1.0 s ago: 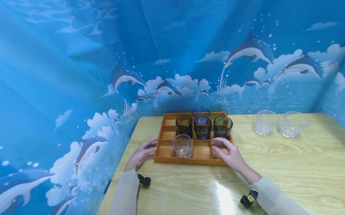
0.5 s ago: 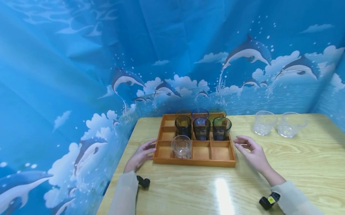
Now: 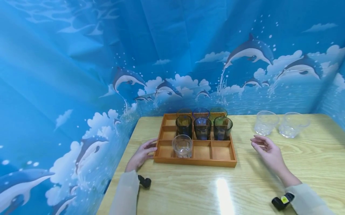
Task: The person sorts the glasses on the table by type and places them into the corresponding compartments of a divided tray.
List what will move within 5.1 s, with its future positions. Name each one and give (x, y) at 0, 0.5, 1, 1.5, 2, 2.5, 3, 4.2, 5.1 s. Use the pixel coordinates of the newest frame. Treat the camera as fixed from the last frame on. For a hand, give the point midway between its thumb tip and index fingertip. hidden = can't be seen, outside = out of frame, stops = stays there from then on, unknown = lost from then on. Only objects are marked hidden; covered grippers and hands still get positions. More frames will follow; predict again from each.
clear pinkish glass: (266, 123) (266, 123) (266, 123) (266, 123) (265, 121) (264, 120) (264, 123) (261, 135) (251, 138)
right hand: (253, 140) (267, 134) (272, 127) (270, 122) (267, 117) (266, 116) (267, 118) (264, 132) (253, 136)

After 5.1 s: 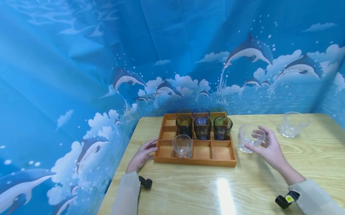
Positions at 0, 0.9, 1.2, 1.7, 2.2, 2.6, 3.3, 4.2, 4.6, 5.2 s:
clear pinkish glass: (250, 138) (225, 142) (215, 141) (205, 142) (202, 143) (203, 145) stops
right hand: (253, 135) (227, 139) (218, 139) (208, 140) (205, 141) (206, 143) (207, 146) (223, 145) (232, 144) (249, 141)

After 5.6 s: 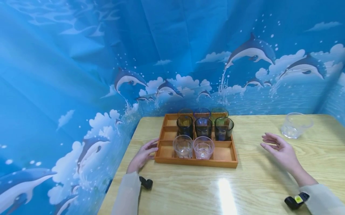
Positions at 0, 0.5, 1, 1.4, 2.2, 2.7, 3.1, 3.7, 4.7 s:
clear glass: (295, 125) (295, 125) (295, 125) (295, 125) (295, 126) (295, 125) (302, 126) (298, 124) (270, 132)
right hand: (263, 139) (278, 137) (300, 134) (307, 130) (304, 121) (301, 120) (305, 121) (303, 118) (273, 127)

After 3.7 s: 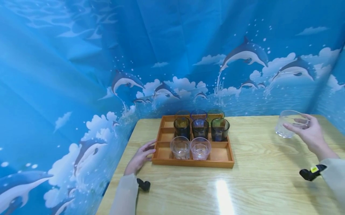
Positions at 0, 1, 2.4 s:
clear glass: (291, 124) (264, 131) (224, 144)
right hand: (295, 118) (267, 127) (227, 141)

